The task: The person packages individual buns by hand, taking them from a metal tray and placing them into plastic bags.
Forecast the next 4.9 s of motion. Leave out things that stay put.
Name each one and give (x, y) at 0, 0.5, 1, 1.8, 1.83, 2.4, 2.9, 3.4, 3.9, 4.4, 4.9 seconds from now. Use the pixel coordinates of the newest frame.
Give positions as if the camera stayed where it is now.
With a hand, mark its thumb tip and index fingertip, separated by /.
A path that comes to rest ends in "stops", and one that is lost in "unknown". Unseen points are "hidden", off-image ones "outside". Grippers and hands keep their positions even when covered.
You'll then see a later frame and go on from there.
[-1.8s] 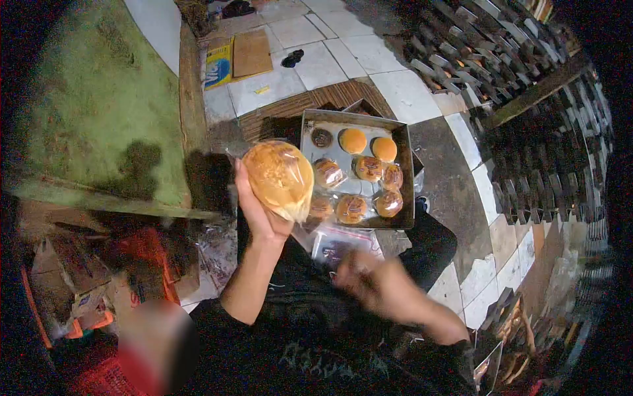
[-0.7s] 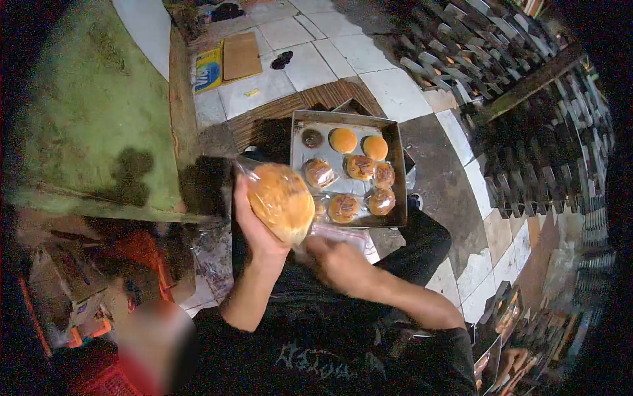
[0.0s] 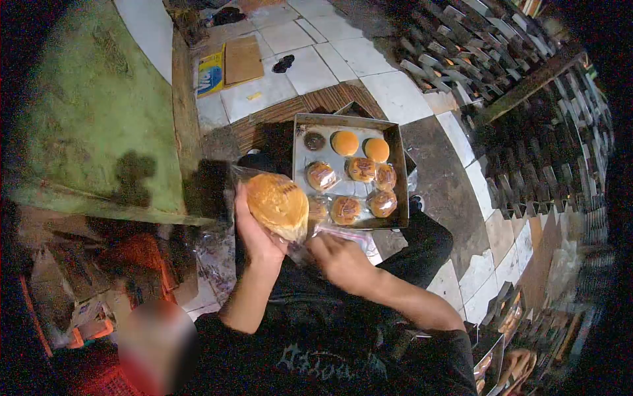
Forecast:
bun in clear plastic bag: (277, 206) (345, 239) (289, 273) (282, 252) (279, 232) (298, 229) (313, 143) stops
clear plastic bag: hidden hidden hidden hidden hidden hidden hidden hidden (348, 225) (313, 139) (283, 121)
left hand: (239, 186)/(265, 176) (277, 225)/(308, 232) (269, 239)/(271, 241) (260, 227)/(259, 233) (250, 220)/(249, 226) (258, 304)/(272, 280) (290, 350)/(362, 361) (376, 347)/(400, 341) (350, 233)/(347, 222) (308, 146)/(309, 155) (290, 116)/(303, 132)
right hand: (318, 257)/(315, 247) (341, 239)/(366, 187) (309, 241)/(306, 249) (306, 223)/(311, 230) (313, 214)/(316, 223) (308, 236)/(312, 201) (339, 257)/(327, 234) (333, 278)/(324, 266) (372, 243)/(373, 242) (382, 125)/(380, 127) (340, 141)/(344, 131)

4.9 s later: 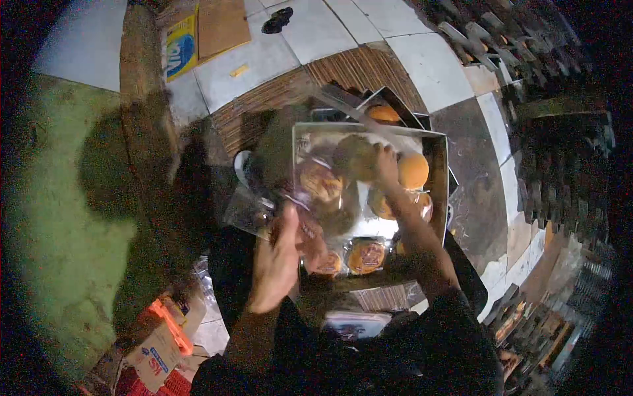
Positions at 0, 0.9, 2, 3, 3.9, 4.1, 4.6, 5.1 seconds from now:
round golden bun: (368, 163) (419, 389) outside (350, 394) outside (245, 395) outside outside
clear plastic bag: (272, 211) outside outside outside outside outside outside outside
left hand: (284, 204)/(311, 227) outside outside (290, 374)/(341, 368) outside outside/(212, 375) outside outside/(245, 380)
right hand: (366, 159)/(373, 143) outside/(459, 360) outside outside outside outside outside outside

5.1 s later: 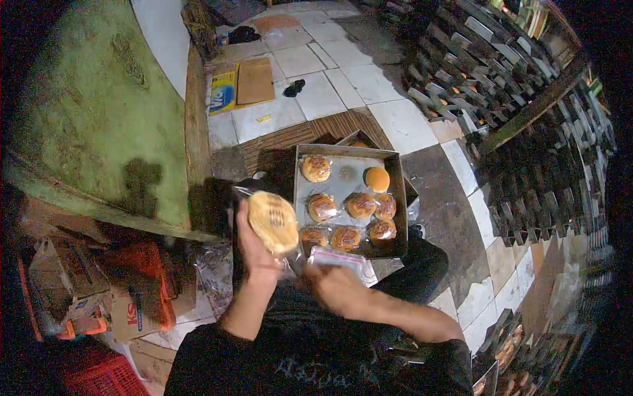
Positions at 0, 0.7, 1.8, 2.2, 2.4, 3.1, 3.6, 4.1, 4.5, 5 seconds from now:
round golden bun: (273, 222) (269, 219) (266, 222) (281, 237) (253, 218) (276, 210) (275, 210) (264, 189) (293, 286) (307, 268)
clear plastic bag: (276, 233) (277, 232) (274, 233) (284, 249) (261, 232) (280, 223) (278, 230) (268, 206) (292, 280) (308, 267)
left hand: (238, 204)/(260, 195) (238, 204)/(262, 193) (232, 209)/(254, 196) (242, 217)/(262, 210) (223, 213)/(242, 202) (234, 188)/(259, 178) (215, 193)/(255, 177) (217, 187)/(247, 170) (252, 278)/(261, 276) (263, 263)/(258, 260)
right hand: (313, 301)/(313, 293) (322, 273)/(322, 263) (310, 274)/(308, 264) (310, 326)/(314, 318) (323, 323)/(319, 317) (328, 303)/(324, 295) (306, 271)/(308, 260) (322, 334)/(330, 308) (307, 258)/(302, 262) (321, 280)/(322, 277)

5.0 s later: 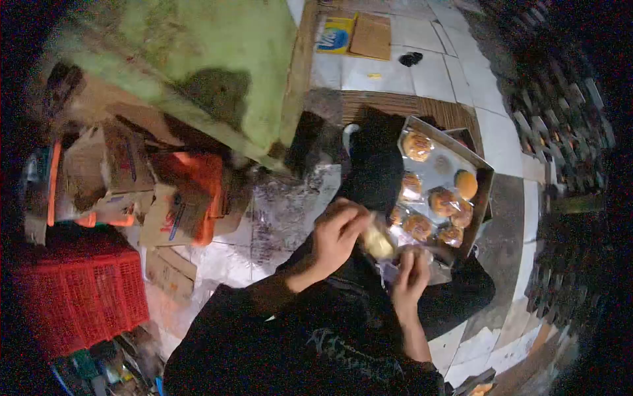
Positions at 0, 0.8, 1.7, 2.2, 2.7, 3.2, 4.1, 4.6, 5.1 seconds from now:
round golden bun: (378, 243) (368, 234) (468, 163) (468, 163) (468, 163) (468, 163) (451, 160) (436, 159) (436, 159)
round golden bun: (465, 184) (465, 184) (465, 184) (465, 184) (465, 184) (465, 184) (465, 184) (465, 192) (478, 202)
clear plastic bag: (380, 243) (368, 234) (468, 163) (468, 163) (468, 163) (468, 163) (451, 160) (436, 159) (436, 159)
clear plastic bag: hidden hidden (415, 254) (409, 261) (402, 272) (402, 265) (436, 175) (437, 171) (433, 186)
left hand: (365, 229)/(361, 223) (354, 240)/(365, 232) (415, 238)/(418, 229) (404, 253)/(414, 235) (400, 252)/(414, 238) (400, 254)/(403, 248) (421, 170)/(419, 179) (432, 173)/(431, 176) (434, 199)/(433, 191)
right hand: (411, 270)/(410, 266) (394, 255)/(409, 220) (398, 276)/(398, 259) (409, 277)/(417, 261) (418, 259)/(422, 253) (401, 273)/(408, 264) (460, 163)/(471, 164) (461, 184)/(473, 178) (489, 210)/(492, 200)

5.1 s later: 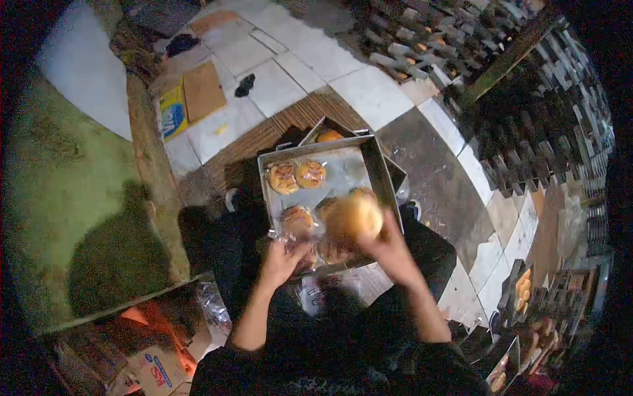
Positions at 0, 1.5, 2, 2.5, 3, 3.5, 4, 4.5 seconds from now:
round golden bun: (354, 219) (225, 290) (273, 283) (266, 285) (351, 315) (286, 322) (287, 329) (280, 319)
clear plastic bag: (300, 236) (244, 297) (284, 295) (274, 292) (348, 314) (282, 317) stops
left hand: (308, 247)/(304, 239) (183, 290)/(209, 250) (218, 274)/(250, 251) (216, 282)/(241, 253) (243, 322)/(270, 290) (250, 318)/(251, 315) (242, 308)/(239, 304) (259, 337)/(267, 335)
right hand: (365, 228)/(368, 205) (310, 328)/(308, 316) (334, 318)/(328, 309) (328, 322)/(324, 313) (347, 339)/(351, 290) (309, 310)/(306, 301) (298, 288)/(304, 289) (297, 346)/(290, 329)

